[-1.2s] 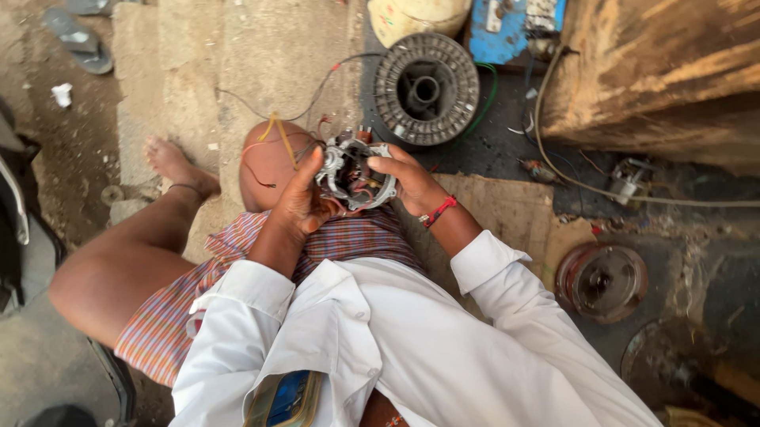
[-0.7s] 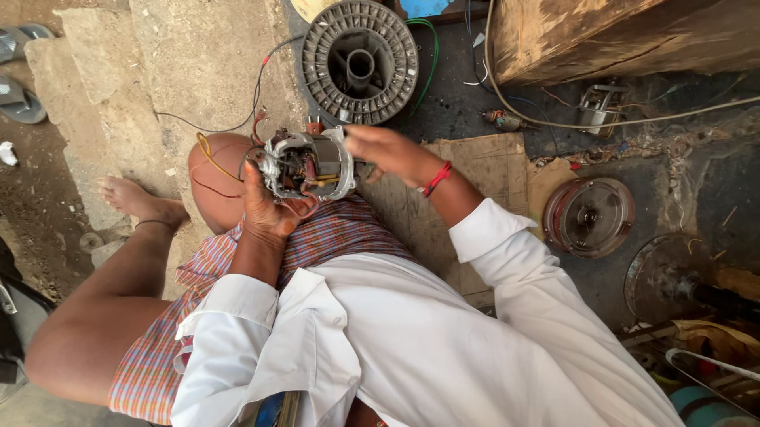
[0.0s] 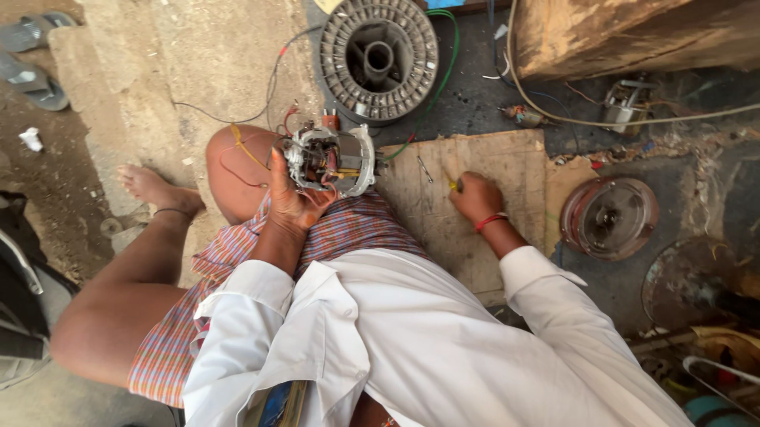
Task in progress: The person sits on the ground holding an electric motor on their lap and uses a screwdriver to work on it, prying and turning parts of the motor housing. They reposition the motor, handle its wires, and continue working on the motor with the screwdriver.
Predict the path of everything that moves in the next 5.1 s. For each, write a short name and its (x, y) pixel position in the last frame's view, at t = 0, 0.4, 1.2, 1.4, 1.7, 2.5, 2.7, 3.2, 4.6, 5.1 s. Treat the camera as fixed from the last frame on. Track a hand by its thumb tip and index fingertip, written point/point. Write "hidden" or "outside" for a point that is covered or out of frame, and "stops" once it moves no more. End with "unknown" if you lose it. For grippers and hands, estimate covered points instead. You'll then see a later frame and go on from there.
electric motor with loose wires: (330, 160) (327, 155) (319, 157) (318, 156) (316, 157) (315, 160) (315, 162) (318, 165) (317, 171) (327, 168)
yellow-handled screwdriver: (451, 183) (410, 155) (334, 161) (334, 160) (329, 159) (338, 157) (346, 162) (401, 156) (390, 166) (394, 163)
left hand: (270, 149)/(319, 134) (267, 144)/(318, 128) (267, 147)/(322, 127) (267, 148)/(321, 128) (267, 146)/(322, 127) (263, 144)/(317, 135) (258, 145)/(315, 133) (250, 149)/(308, 135) (253, 153)/(318, 143) (264, 151)/(332, 141)
right hand: (449, 188)/(460, 182) (423, 164)/(420, 153) (336, 171)/(343, 161) (336, 170)/(345, 163) (334, 170)/(343, 166) (339, 167)/(344, 157) (351, 170)/(354, 157) (386, 163)/(383, 153) (371, 176)/(372, 178) (378, 172)/(378, 174)

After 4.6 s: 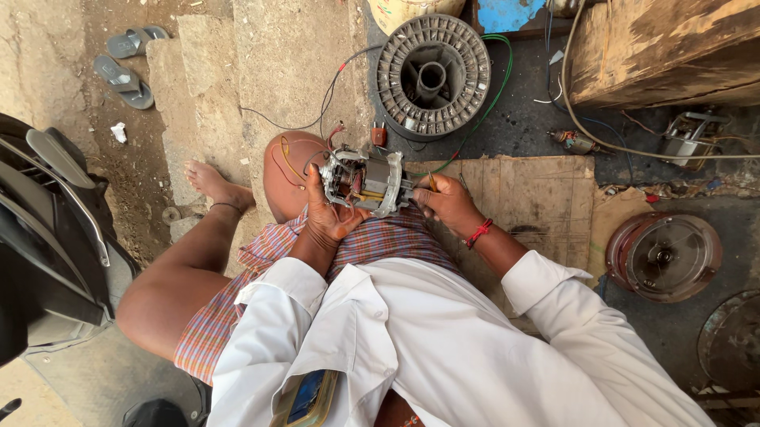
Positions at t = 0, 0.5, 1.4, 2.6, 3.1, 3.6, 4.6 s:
electric motor with loose wires: (362, 180) (372, 179) (377, 177) (361, 171) (363, 172) (358, 174) (369, 179)
yellow-handled screwdriver: (432, 183) (437, 180) (484, 156) (372, 180) (375, 183) (435, 167) (431, 173)
left hand: (307, 159)/(366, 155) (318, 157)/(380, 154) (325, 158)/(374, 152) (323, 153)/(375, 146) (318, 155)/(371, 148) (299, 162)/(357, 147) (311, 161)/(366, 150)
right hand: (413, 190)/(414, 193) (421, 187)/(420, 189) (479, 169)/(475, 147) (374, 185)/(383, 179) (381, 188)/(380, 178) (422, 181)/(423, 171) (417, 184)/(415, 183)

